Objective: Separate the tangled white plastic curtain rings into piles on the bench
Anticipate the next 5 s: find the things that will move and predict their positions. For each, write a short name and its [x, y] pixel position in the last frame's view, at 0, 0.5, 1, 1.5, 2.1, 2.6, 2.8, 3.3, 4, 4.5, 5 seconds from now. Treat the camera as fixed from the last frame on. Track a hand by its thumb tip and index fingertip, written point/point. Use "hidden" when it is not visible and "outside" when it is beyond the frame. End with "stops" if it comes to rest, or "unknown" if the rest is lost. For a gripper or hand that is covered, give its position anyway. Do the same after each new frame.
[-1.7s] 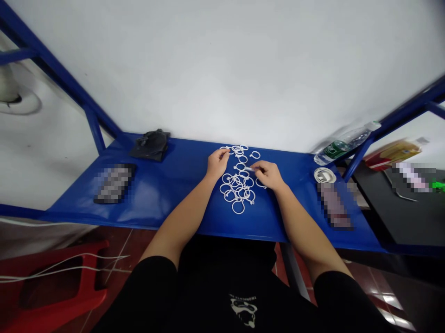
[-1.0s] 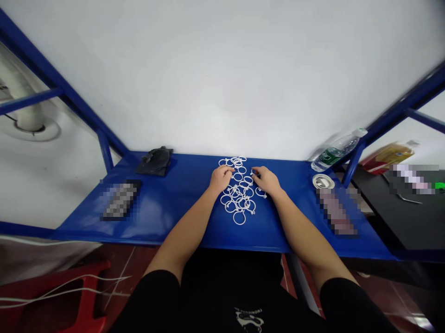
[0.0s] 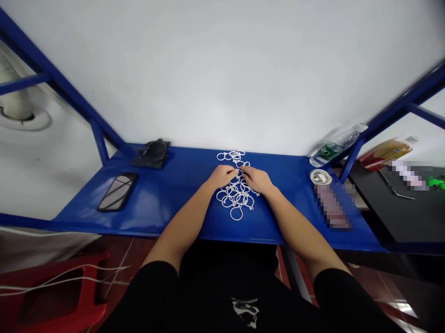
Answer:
white plastic curtain ring: [245, 166] [244, 172] [243, 171] [252, 162] [253, 161] [249, 165] [246, 163] [238, 172] [236, 175] [236, 175] hidden
white plastic curtain ring: [239, 165] [236, 169] [234, 171] [234, 165] [227, 161] [229, 166] [230, 164] [229, 166] hidden hidden hidden
white plastic curtain ring: [221, 156] [221, 156] [221, 156] [221, 156] [221, 156] [221, 156] [221, 156] [221, 156] [220, 157] [221, 154] [247, 167]
left hand: [237, 171]/[235, 177] [236, 171]/[238, 166] [237, 173]/[239, 169] [234, 163]/[232, 163] [228, 163]/[231, 162] [224, 163]/[230, 165] [225, 163]/[231, 164] [232, 170]/[235, 168] [227, 167]/[228, 162] [230, 165]/[230, 155] [246, 173]/[247, 176]
right hand: [244, 175]/[239, 167] [246, 177]/[239, 173] [246, 176]/[239, 174] [251, 167]/[246, 163] [254, 168]/[246, 165] [254, 171]/[245, 171] [252, 172]/[243, 167] [251, 175]/[241, 172] [253, 173]/[244, 171] [253, 173]/[244, 170] [249, 170]/[244, 163]

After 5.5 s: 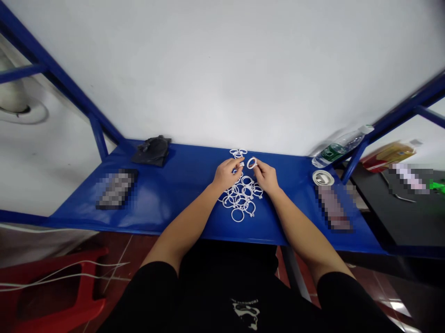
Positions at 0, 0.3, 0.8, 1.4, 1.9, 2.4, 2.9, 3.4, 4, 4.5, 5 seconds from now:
white plastic curtain ring: [252, 163] [252, 162] [259, 157] [260, 161] [260, 162] [243, 168] [242, 168] [239, 174] hidden hidden hidden
white plastic curtain ring: [241, 166] hidden hidden hidden hidden hidden hidden hidden hidden [232, 169] [231, 167]
left hand: [241, 166]/[245, 160] [239, 166]/[243, 165] [240, 166]/[243, 165] [240, 166]/[243, 166] [239, 165]/[242, 164] [238, 164]/[241, 163] [236, 164]/[240, 162] [236, 163]/[239, 162] [234, 164]/[237, 162] [235, 165]/[238, 164] [231, 168]/[235, 167]
right hand: [254, 166]/[250, 158] [258, 164]/[254, 157] [263, 159]/[260, 154] [265, 158]/[263, 158] [261, 161]/[263, 155] [248, 172]/[244, 166] [249, 172]/[242, 163] [254, 170]/[257, 167] [258, 163]/[257, 163] [260, 166]/[257, 166] [261, 168]/[256, 168]

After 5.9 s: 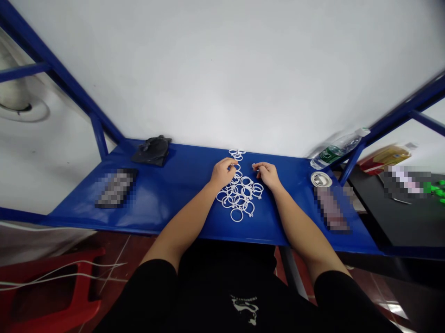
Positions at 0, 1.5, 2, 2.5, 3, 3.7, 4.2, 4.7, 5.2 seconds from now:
white plastic curtain ring: hidden hidden hidden [243, 162] [243, 162] [249, 167] [251, 168] [253, 170] [254, 170]
left hand: [231, 166]/[238, 164] [231, 159]/[232, 152] [233, 164]/[237, 163] [232, 164]/[237, 156] [229, 163]/[232, 155] [218, 160]/[222, 163] [226, 161]/[221, 157] stops
right hand: [259, 167]/[253, 167] [252, 169]/[249, 167] [253, 169]/[249, 168] [253, 170]/[249, 169] [251, 169]/[247, 163] [250, 169]/[248, 165] [251, 171]/[249, 168] [254, 167]/[254, 163] [256, 166]/[255, 163]

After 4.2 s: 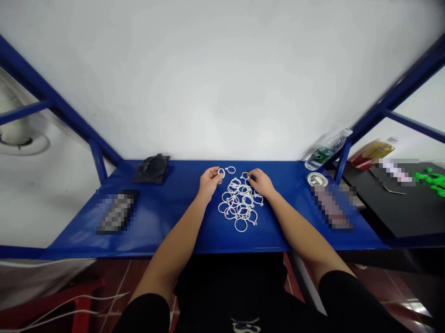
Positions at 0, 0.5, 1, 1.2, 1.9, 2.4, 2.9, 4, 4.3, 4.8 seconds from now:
white plastic curtain ring: [221, 173] [220, 175] [222, 176] [220, 174] [220, 175] [224, 178] [226, 188] [220, 192] stops
white plastic curtain ring: [245, 175] [245, 175] [245, 175] [245, 175] [245, 175] [245, 175] [245, 175] [221, 162] [209, 165] [206, 166]
left hand: [224, 172]/[219, 169] [220, 172]/[218, 169] [222, 173]/[219, 168] [219, 172]/[219, 170] [217, 179]/[220, 179] [223, 182]/[225, 176] [231, 185]/[229, 191] [223, 165]/[221, 168] [212, 166]/[212, 171] [210, 165]/[209, 165]
right hand: [249, 179]/[247, 176] [252, 174]/[251, 171] [253, 174]/[252, 171] [254, 173]/[252, 170] [255, 172]/[251, 171] [256, 173]/[253, 171] [259, 174]/[256, 173] [256, 173]/[250, 169] stops

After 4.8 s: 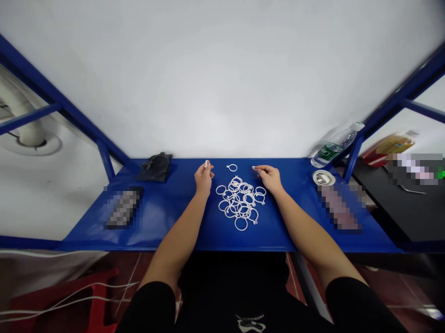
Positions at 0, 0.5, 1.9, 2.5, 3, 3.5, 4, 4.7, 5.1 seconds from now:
white plastic curtain ring: [255, 168] [253, 171] [255, 177] [256, 179] hidden hidden hidden hidden hidden
white plastic curtain ring: [233, 167] [233, 167] [233, 167] [233, 167] [233, 167] [230, 164] [256, 164] [254, 173] [262, 170]
white plastic curtain ring: [207, 164] [208, 164] [208, 165] [212, 166] [215, 166] [217, 167] [222, 169] stops
left hand: [211, 163]/[211, 162] [210, 164]/[210, 162] [214, 168]/[211, 162] [215, 168]/[214, 163] [217, 167]/[218, 165] [218, 170]/[220, 166] [222, 172]/[224, 168] [224, 174]/[227, 169] [225, 174]/[228, 168]
right hand: [260, 170]/[255, 168] [259, 172]/[252, 169] [261, 174]/[257, 176] [259, 173]/[256, 172] [247, 172]/[245, 167] [229, 166]/[227, 165] [255, 167]/[252, 165] [252, 177]/[249, 176] [264, 169]/[264, 172]

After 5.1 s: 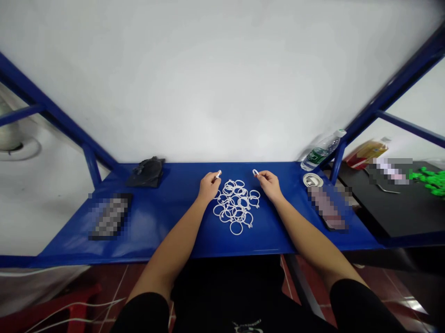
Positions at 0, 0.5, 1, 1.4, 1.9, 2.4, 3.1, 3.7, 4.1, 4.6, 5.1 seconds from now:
white plastic curtain ring: [255, 173] [258, 173] [261, 173] [260, 174] [260, 173] [259, 174] [246, 180] [245, 175] stops
left hand: [219, 177]/[222, 172] [221, 177]/[222, 173] [220, 174]/[218, 170] [217, 175]/[218, 170] [214, 177]/[218, 172] [213, 179]/[220, 177] [217, 178]/[221, 171] [220, 176]/[220, 173] [221, 177]/[222, 173] [233, 190]/[229, 175] [239, 224]/[231, 186]
right hand: [256, 172]/[256, 175] [260, 170]/[260, 168] [263, 170]/[263, 168] [264, 171]/[263, 169] [262, 176]/[260, 172] [262, 177]/[258, 173] [251, 186]/[245, 173] [239, 212]/[233, 182] [234, 207]/[230, 185] [240, 208]/[236, 181] [239, 204]/[237, 178]

